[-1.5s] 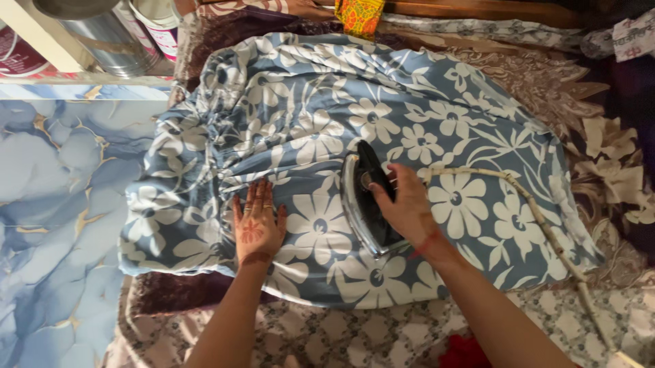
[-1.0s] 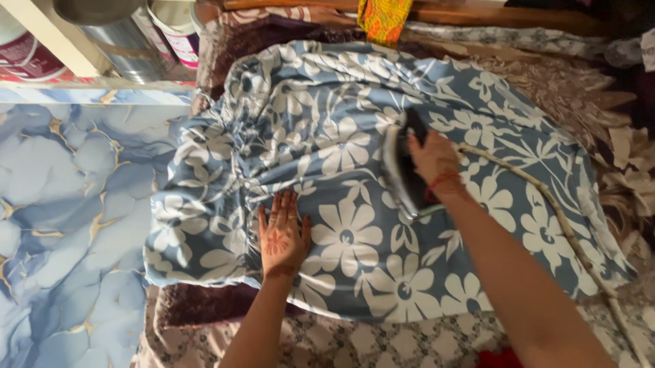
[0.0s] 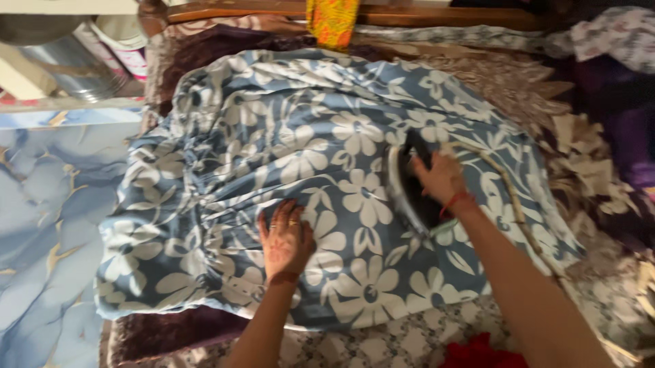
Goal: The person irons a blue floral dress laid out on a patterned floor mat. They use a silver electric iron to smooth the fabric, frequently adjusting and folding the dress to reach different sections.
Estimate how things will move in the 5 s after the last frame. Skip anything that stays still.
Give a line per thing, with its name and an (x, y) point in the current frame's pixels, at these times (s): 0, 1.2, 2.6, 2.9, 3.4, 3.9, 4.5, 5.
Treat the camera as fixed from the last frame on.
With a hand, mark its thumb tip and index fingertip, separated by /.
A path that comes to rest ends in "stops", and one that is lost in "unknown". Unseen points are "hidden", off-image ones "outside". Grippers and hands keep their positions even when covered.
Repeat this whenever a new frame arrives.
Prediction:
silver electric iron with black handle: (420, 185) (505, 209) (505, 209) (504, 209) (605, 155) (620, 163) (610, 167) (610, 167)
cream wrapped iron power cord: (514, 199) (544, 271) outside outside stops
left hand: (305, 224)/(302, 209) (313, 220)/(311, 206) (437, 217)/(435, 201) (454, 223)/(449, 203) (463, 225)/(456, 202) (452, 221)/(453, 206) (267, 251)/(237, 241) (223, 260)/(220, 263)
right hand: (413, 160)/(427, 169) (553, 270)/(556, 271) outside (504, 182)/(515, 187) (630, 141)/(630, 150) (609, 176)/(632, 174) (558, 215)/(576, 210) (559, 233)/(567, 217)

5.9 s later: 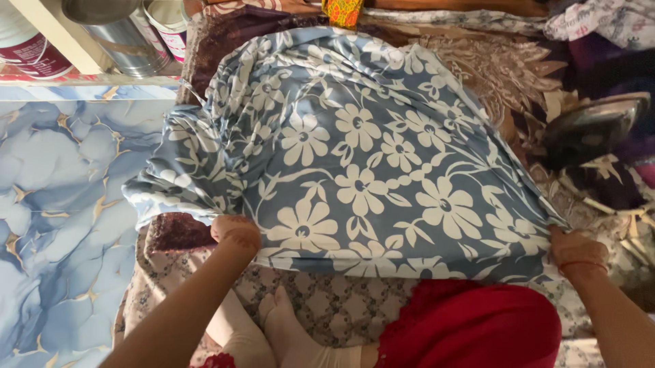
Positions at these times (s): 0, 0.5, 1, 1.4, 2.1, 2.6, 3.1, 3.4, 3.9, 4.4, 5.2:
blue dress with white flowers: (338, 169) (339, 187) (366, 168) (384, 147) (392, 136) (396, 135) (407, 133) (416, 128) (416, 129) (368, 152) (358, 158)
left hand: (241, 232)/(249, 209) (248, 270)/(256, 261) (388, 151)/(389, 151) (453, 106)/(467, 101) (465, 86)/(468, 81) (479, 79)/(481, 80) (482, 98)/(489, 90) (495, 79)/(494, 75) (504, 96)/(512, 81) (332, 92)/(341, 80) (151, 172)/(153, 181)
right hand: (560, 244)/(553, 228) (563, 263)/(565, 263) (524, 195)/(534, 187) (541, 198)/(550, 194) (551, 191)/(554, 191) (548, 193)/(551, 194) (550, 192)/(552, 190) (560, 185)/(561, 184) (544, 175)/(563, 164) (485, 181)/(492, 168) (212, 244)/(209, 213)

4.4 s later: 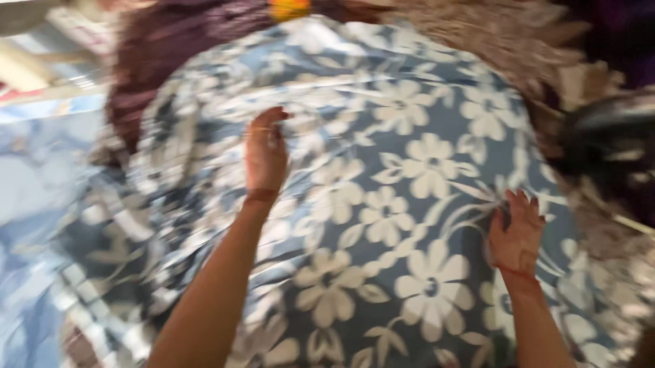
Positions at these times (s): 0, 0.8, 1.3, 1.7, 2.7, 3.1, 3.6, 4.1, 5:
silver electric iron with black handle: (612, 138) (612, 138) (612, 138) (612, 138) (612, 138) (612, 138) (612, 138) (617, 130) (487, 143)
blue dress with white flowers: (333, 204) (324, 206) (309, 211) (298, 202) stops
cream wrapped iron power cord: (635, 225) (635, 225) (635, 225) (635, 225) (635, 225) (635, 225) (635, 225) (635, 225) (491, 215)
left hand: (276, 130)/(284, 115) (90, 238)/(97, 243) outside/(12, 303) (124, 196)/(112, 178) (155, 210)/(140, 193) (187, 220)/(174, 199) (264, 200)/(260, 178) (262, 159)/(244, 145) (108, 229)/(101, 221)
right hand: (493, 211)/(502, 193) (143, 356)/(134, 317) (156, 337)/(149, 331) (182, 251)/(182, 253) (266, 201)/(258, 192) (255, 246)/(239, 232) (440, 176)/(446, 167) (584, 171)/(628, 165) (515, 143)/(508, 137)

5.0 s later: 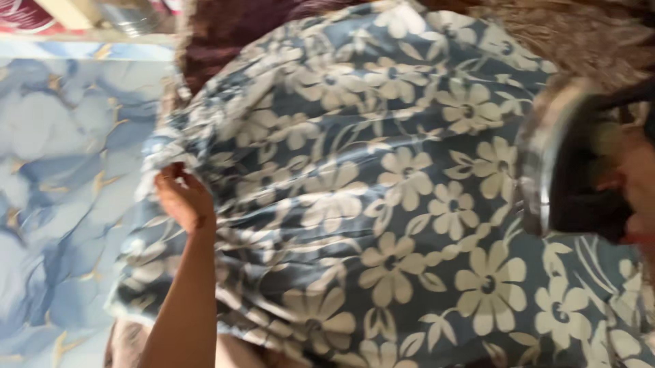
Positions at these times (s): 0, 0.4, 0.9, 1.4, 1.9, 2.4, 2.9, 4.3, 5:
silver electric iron with black handle: (578, 164) (275, 228) (261, 222) (234, 248) (252, 206) (276, 208) (267, 219) (377, 176) (348, 215)
cream wrapped iron power cord: (576, 241) (473, 219) (445, 222) (435, 226) (436, 226) (443, 227) (443, 228) (522, 218) (524, 211)
left hand: (184, 175)/(179, 166) (214, 186)/(204, 183) (206, 182)/(200, 182) (202, 180)/(196, 180) (202, 180)/(195, 180) (203, 183)/(197, 185) (206, 202)/(212, 182) (227, 178)/(224, 173) (288, 139)/(286, 128)
right hand: (646, 170)/(633, 162) (297, 201)/(316, 200) (275, 196)/(297, 200) (255, 229)/(275, 225) (267, 175)/(290, 182) (291, 176)/(314, 183) (281, 187)/(308, 189) (380, 146)/(408, 151) (364, 207)/(382, 207)

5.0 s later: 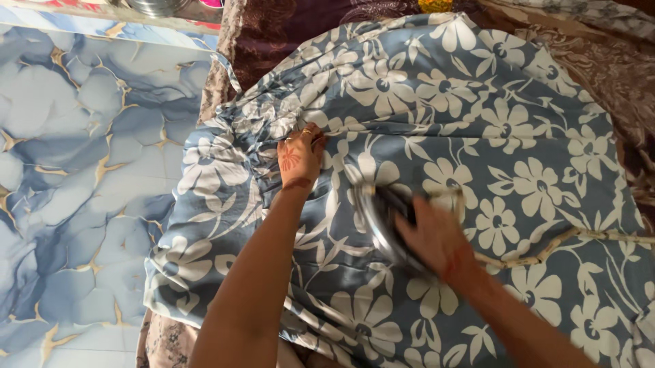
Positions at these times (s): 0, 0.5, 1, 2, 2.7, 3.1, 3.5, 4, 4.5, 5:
silver electric iron with black handle: (394, 227) (388, 264) (392, 167) (439, 158) (412, 256) (457, 166) (434, 267) (465, 209) (461, 238) (500, 184)
cream wrapped iron power cord: (568, 235) (564, 237) (587, 232) (618, 231) (605, 226) (634, 228) (636, 234) outside outside outside
left hand: (320, 142)/(319, 131) (316, 137)/(314, 134) (320, 136)/(319, 134) (326, 171)/(322, 147) (337, 173)/(339, 147) (346, 171)/(340, 150) (344, 174)/(338, 151) (346, 169)/(341, 146) (344, 171)/(338, 149) (411, 184)/(403, 159)
right hand: (399, 218)/(414, 219) (393, 274)/(397, 259) (382, 147)/(397, 145) (431, 135)/(446, 134) (412, 257)/(418, 242) (453, 147)/(467, 152) (439, 264)/(439, 254) (469, 193)/(478, 192) (462, 225)/(472, 224) (504, 161)/(516, 164)

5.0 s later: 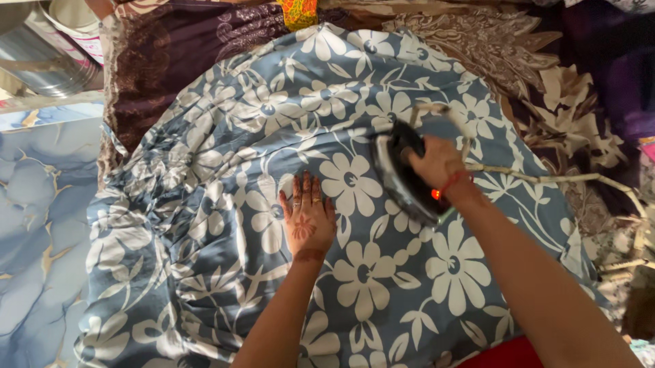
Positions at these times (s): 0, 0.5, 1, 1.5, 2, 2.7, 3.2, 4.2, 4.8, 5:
silver electric iron with black handle: (411, 174) (411, 235) (417, 247) (417, 247) (412, 247) (470, 143) (459, 226) (530, 198) (484, 221) (462, 237)
cream wrapped iron power cord: (573, 178) (603, 188) (580, 185) (621, 185) (615, 169) (615, 169) (615, 169) (615, 169) outside outside
left hand: (328, 201)/(315, 178) (327, 203)/(313, 181) (325, 204)/(309, 181) (328, 205)/(310, 180) (328, 208)/(309, 185) (362, 185)/(350, 161) (361, 178)/(353, 159) (414, 131)/(416, 121) (533, 135)/(534, 132) (578, 197)/(582, 193)
right hand: (404, 153)/(418, 152) (404, 215)/(415, 211) (507, 175)/(511, 161) (547, 174)/(556, 176) (409, 229)/(417, 212) (466, 103)/(482, 121) (455, 207)/(466, 209) (539, 151)/(556, 167) (488, 191)/(507, 200) (457, 198)/(469, 206)

